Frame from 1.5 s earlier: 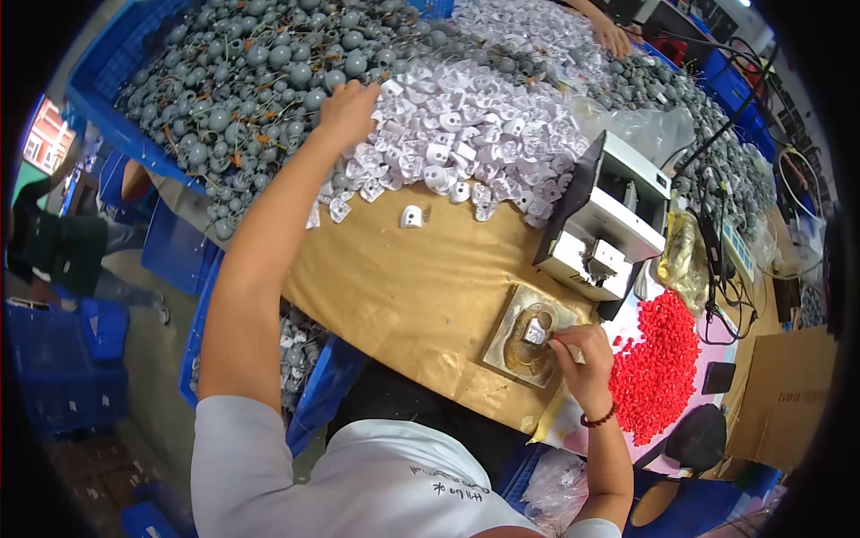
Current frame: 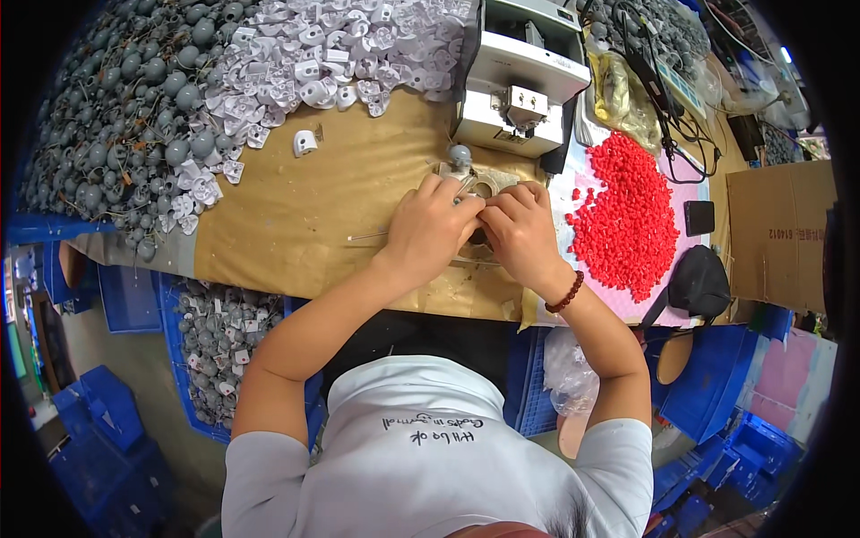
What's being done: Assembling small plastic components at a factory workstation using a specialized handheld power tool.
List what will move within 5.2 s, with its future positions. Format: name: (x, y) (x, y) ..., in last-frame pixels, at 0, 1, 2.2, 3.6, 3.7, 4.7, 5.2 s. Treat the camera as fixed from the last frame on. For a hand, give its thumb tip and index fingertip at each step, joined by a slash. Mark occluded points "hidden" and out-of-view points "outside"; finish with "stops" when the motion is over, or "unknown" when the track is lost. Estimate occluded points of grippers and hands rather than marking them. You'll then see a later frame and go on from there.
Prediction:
gray plastic ball component with wire: (460, 157) (403, 241) (435, 216) (491, 190) (489, 190) (487, 192) (484, 194)
black electric screwdriver: (559, 137) (559, 137) (559, 137) (559, 137) (559, 137) (579, 123) (607, 50)
left hand: (471, 225)/(480, 204) (437, 255)/(442, 233) (450, 245)/(459, 213) (460, 239)/(474, 214) (459, 238)/(473, 214) (472, 215)/(478, 192) (475, 216)/(479, 192)
right hand: (486, 225)/(485, 215) (486, 231)/(494, 191) (502, 235)/(481, 209) (488, 206)/(495, 194) (486, 206)/(495, 194) (575, 96)/(594, 86) (549, 43)/(568, 24)

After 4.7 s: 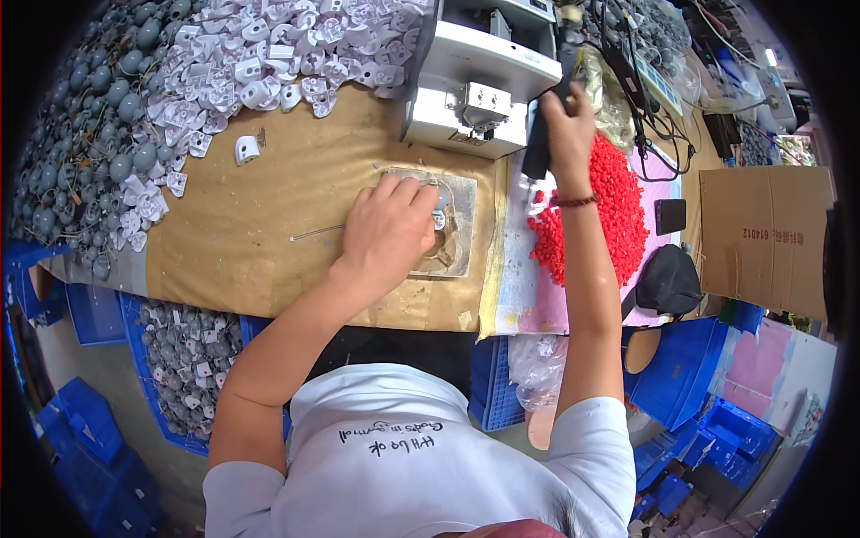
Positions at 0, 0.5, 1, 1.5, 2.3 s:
black electric screwdriver: (547, 121) (587, 47) (576, 122) (569, 191) (585, 129)
right hand: (544, 92)/(566, 81) (517, 36)/(542, 14) (473, 146)/(506, 73) (443, 213)/(472, 153) (579, 124)/(578, 114)

